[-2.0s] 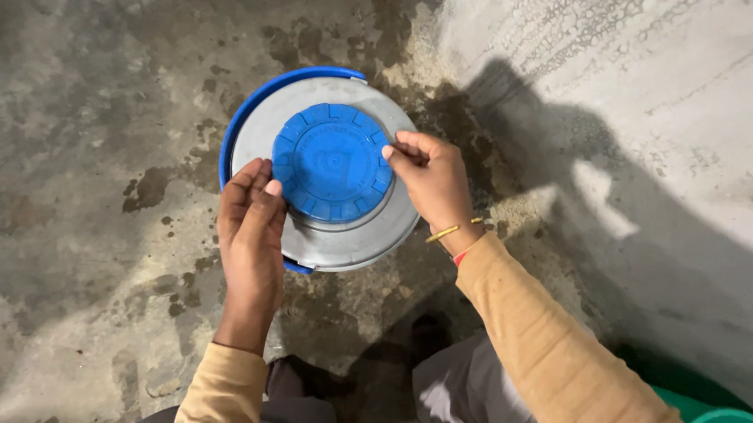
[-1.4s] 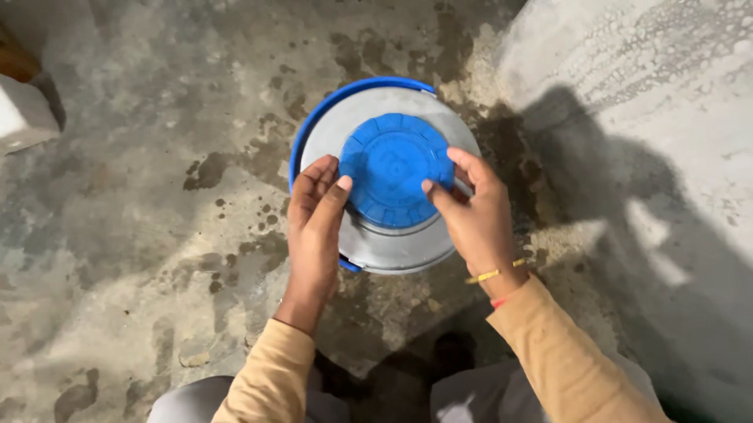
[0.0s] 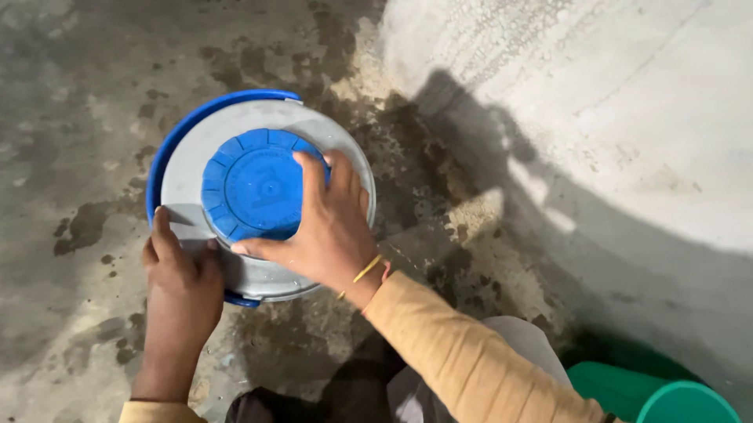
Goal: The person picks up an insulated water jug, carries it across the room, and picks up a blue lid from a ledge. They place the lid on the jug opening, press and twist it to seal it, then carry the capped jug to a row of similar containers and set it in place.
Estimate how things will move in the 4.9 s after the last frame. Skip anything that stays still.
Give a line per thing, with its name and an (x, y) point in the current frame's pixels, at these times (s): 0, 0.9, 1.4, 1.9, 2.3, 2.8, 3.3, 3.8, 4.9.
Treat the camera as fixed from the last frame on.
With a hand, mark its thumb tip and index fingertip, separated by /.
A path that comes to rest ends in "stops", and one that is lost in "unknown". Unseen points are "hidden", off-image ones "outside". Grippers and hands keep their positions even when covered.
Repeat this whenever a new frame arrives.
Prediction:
round blue screw lid: (266, 188) (266, 195) (274, 186) (281, 186) (284, 187) (273, 191) (265, 196) (270, 191) (275, 200)
left hand: (209, 250)/(158, 213) (220, 249)/(186, 203) (245, 226)/(208, 209) (243, 219)/(223, 195) (240, 227)/(219, 207) (236, 227)/(196, 191) (259, 241)/(198, 204) (248, 252)/(214, 219) (243, 215)/(216, 194)
right hand: (244, 254)/(295, 153) (247, 261)/(300, 166) (275, 253)/(287, 156) (270, 243)/(304, 169) (297, 180)/(333, 139) (296, 226)/(331, 178) (263, 232)/(302, 160) (265, 251)/(294, 145) (297, 259)/(263, 164)

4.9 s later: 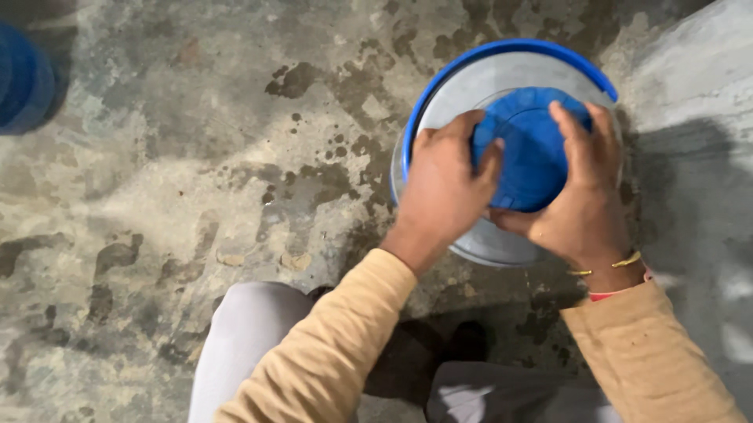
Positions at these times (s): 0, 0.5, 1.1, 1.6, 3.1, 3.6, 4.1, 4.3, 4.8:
grey and blue insulated water jug with blue handle: (513, 157) (509, 159) (476, 161) (468, 156) (486, 156) (504, 155) (519, 154) (513, 153) (503, 161)
round blue screw lid: (533, 149) (527, 149) (522, 151) (515, 148) (522, 144) (529, 145) (531, 147) (521, 146) (509, 160)
left hand: (498, 147)/(481, 114) (433, 137)/(402, 122) (411, 140)/(388, 130) (406, 135)/(377, 125) (423, 135)/(395, 117) (434, 132)/(404, 112) (468, 116)/(444, 121) (496, 118)/(459, 128) (427, 87)/(423, 62)
right hand: (495, 213)/(557, 110) (467, 189)/(560, 114) (468, 201)/(531, 113) (450, 187)/(516, 106) (466, 184)/(463, 116) (465, 144)/(509, 84) (570, 146)/(639, 106) (529, 153)/(600, 112) (468, 217)/(581, 151)

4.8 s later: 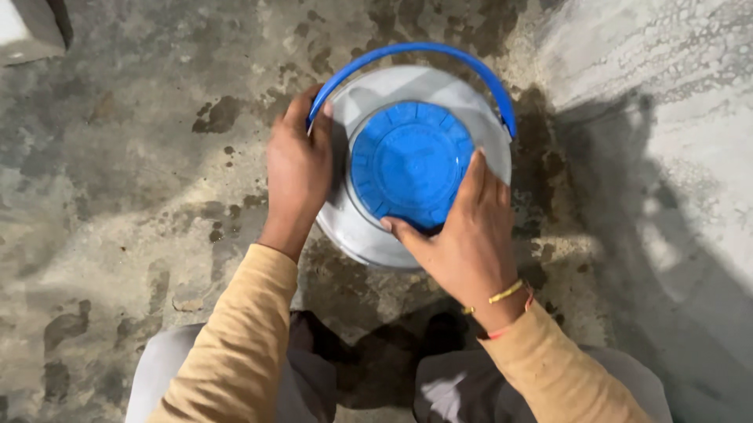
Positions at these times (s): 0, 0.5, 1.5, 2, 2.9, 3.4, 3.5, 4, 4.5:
grey and blue insulated water jug with blue handle: (412, 167) (421, 155) (422, 154) (409, 156) (419, 153) (413, 176) (418, 188) stops
round blue screw lid: (414, 166) (430, 147) (426, 145) (419, 150) (423, 143) (417, 171) (419, 185) (439, 178) (433, 178)
left hand: (328, 110)/(319, 87) (363, 162)/(327, 79) (348, 144)/(345, 115) (340, 166)/(343, 158) (386, 161)/(360, 171) (364, 127)/(340, 128) (371, 128)/(348, 124) (350, 128)/(349, 111) (355, 123)/(353, 110)
right hand: (391, 225)/(474, 146) (405, 220)/(427, 116) (441, 120)/(473, 94) (465, 115)/(479, 103) (488, 105)/(507, 62) (484, 113)/(498, 101) (479, 118)/(498, 126) (337, 222)/(358, 141) (363, 207)/(398, 132)

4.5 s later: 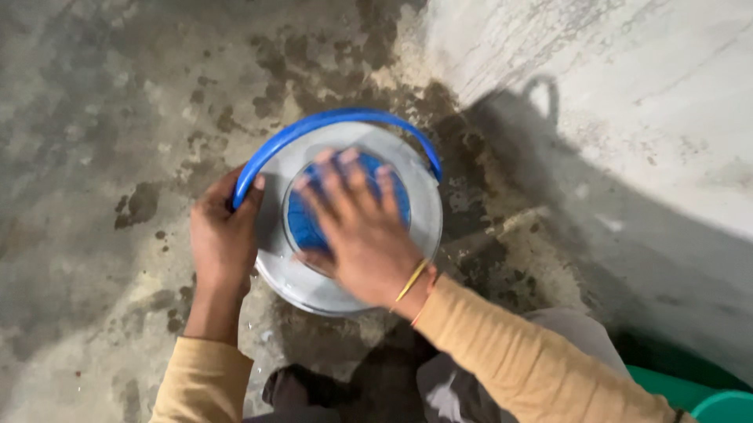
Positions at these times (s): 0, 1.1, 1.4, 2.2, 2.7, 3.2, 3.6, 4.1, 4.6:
grey and blue insulated water jug with blue handle: (346, 219) (358, 211) (357, 211) (343, 217) (332, 205) (330, 213) (330, 204) (335, 196) (330, 200)
round blue screw lid: (348, 210) (366, 202) (365, 200) (346, 213) stops
left hand: (261, 181)/(257, 169) (265, 199)/(262, 161) (267, 196)/(268, 157) (270, 173)/(287, 213) (280, 215)/(276, 208) (334, 324)/(273, 253) (370, 319)/(286, 230) (355, 316)/(280, 241) (386, 386)/(333, 311)
right hand: (291, 259)/(300, 180) (403, 214)/(425, 163) outside/(298, 351) (322, 197)/(328, 123) (332, 225)/(341, 173) (319, 245)/(333, 180) (276, 211)/(295, 171) (326, 282)/(305, 196) (305, 363)/(355, 336)

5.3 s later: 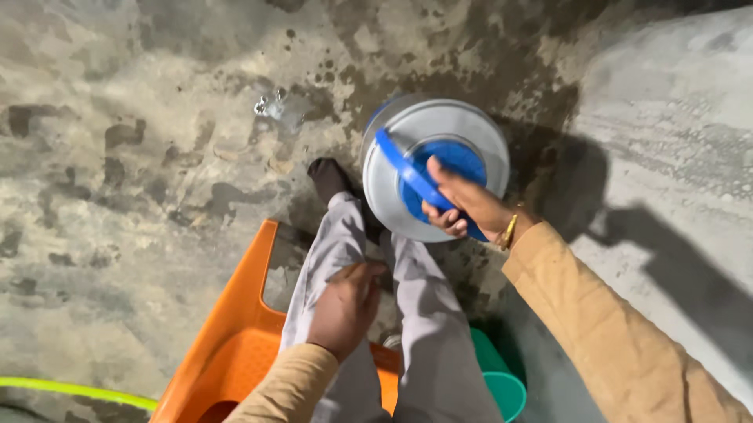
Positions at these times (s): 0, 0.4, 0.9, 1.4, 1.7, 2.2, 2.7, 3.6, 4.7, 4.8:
grey and blue insulated water jug with blue handle: (434, 168) (422, 189) (465, 272) hidden hidden hidden hidden hidden hidden hidden
round blue screw lid: (442, 182) (438, 210) (507, 299) hidden hidden hidden hidden hidden hidden hidden
left hand: (376, 288)/(382, 273) (460, 309)/(437, 267) (427, 401)/(453, 347) (378, 208)/(382, 190) (346, 187)/(349, 164) (15, 138)/(39, 111) unknown
right hand: (430, 153)/(429, 213) (568, 176)/(425, 185) outside/(555, 197) unknown

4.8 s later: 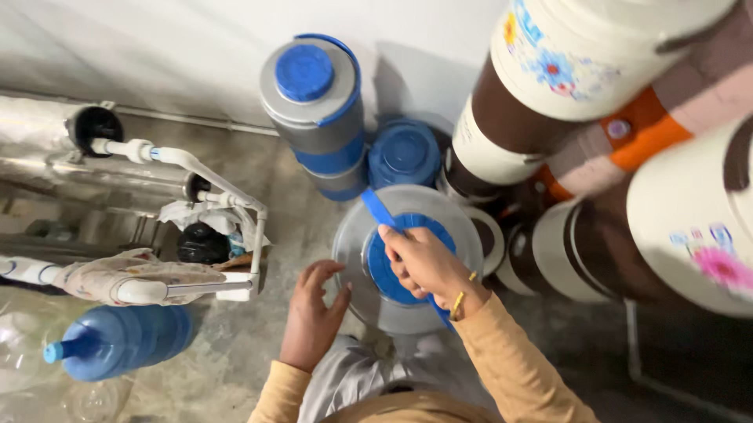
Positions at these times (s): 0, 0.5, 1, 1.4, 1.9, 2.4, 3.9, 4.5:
grey and blue insulated water jug with blue handle: (407, 258) (385, 183) (313, 68) (261, 24) outside outside outside outside
round blue screw lid: (412, 258) (389, 164) (317, 26) outside outside outside outside outside
left hand: (348, 290)/(339, 268) (381, 265)/(308, 188) (317, 162)/(240, 38) (283, 92)/outside (272, 39)/outside (271, 21)/outside (268, 32)/outside (322, 156)/(293, 118)
right hand: (385, 228)/(400, 259) (343, 160)/(362, 163) outside outside outside outside (330, 26)/outside (327, 147)/(331, 146)

